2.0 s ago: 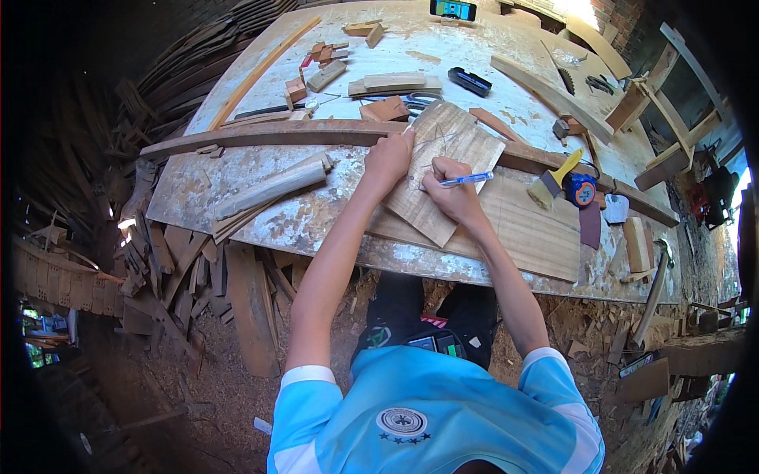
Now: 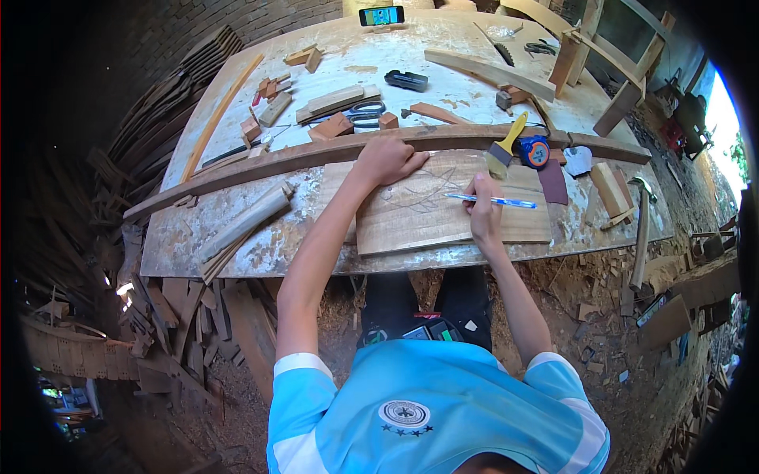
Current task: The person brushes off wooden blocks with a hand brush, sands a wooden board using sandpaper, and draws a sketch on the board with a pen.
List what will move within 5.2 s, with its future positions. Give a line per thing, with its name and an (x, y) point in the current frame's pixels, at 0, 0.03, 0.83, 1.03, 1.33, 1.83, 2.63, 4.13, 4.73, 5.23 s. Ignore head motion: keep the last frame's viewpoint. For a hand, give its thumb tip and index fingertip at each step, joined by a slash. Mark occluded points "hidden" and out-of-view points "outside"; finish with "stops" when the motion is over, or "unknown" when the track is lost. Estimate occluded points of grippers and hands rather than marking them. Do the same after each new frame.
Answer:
blue and white pen: (491, 200) (491, 200) (497, 190) (507, 199) (495, 201) (450, 155) (436, 157) (435, 154) (463, 135) (451, 146)
wooden board with fish sketch: (425, 204) (424, 203) (428, 202) (427, 205) (424, 203) (416, 206) stops
left hand: (424, 158)/(404, 165) (424, 158)/(403, 163) (405, 156)/(395, 157) (395, 165)/(390, 162) (392, 165)/(384, 161) (391, 158)/(385, 157) (389, 159)/(382, 158) (390, 159)/(382, 159) (386, 159)/(376, 158) (389, 165)/(377, 157)
right hand: (479, 173)/(471, 197) (479, 174)/(471, 198) (480, 167)/(475, 174) (498, 170)/(491, 174) (484, 174)/(473, 180) (416, 164)/(426, 161) (404, 173)/(427, 170) (408, 178)/(431, 167) (454, 112)/(444, 145) (429, 129)/(424, 155)

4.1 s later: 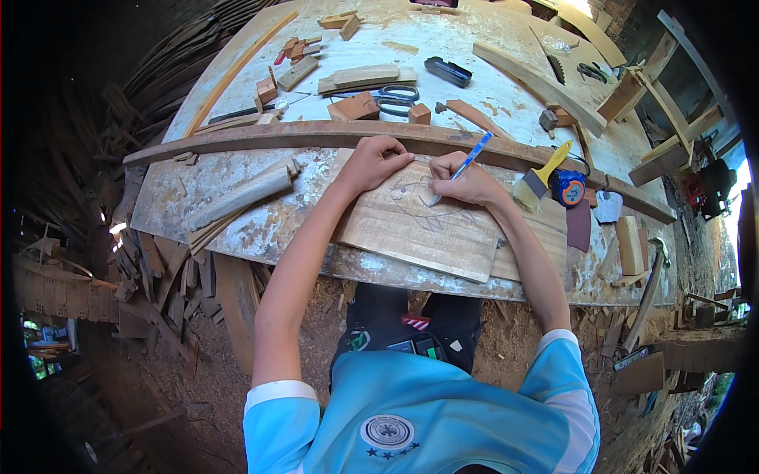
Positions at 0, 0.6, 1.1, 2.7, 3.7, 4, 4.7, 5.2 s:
blue and white pen: (464, 166) (498, 152) (483, 162) (490, 183) (492, 189) (492, 188) (500, 185) (493, 199)
right hand: (427, 186)/(455, 180) (495, 124)/(475, 158) (463, 137)/(450, 164) (458, 195)/(480, 194) (461, 205)/(482, 201) (461, 205)/(481, 199) (462, 172)/(474, 177) (467, 176)/(474, 173)

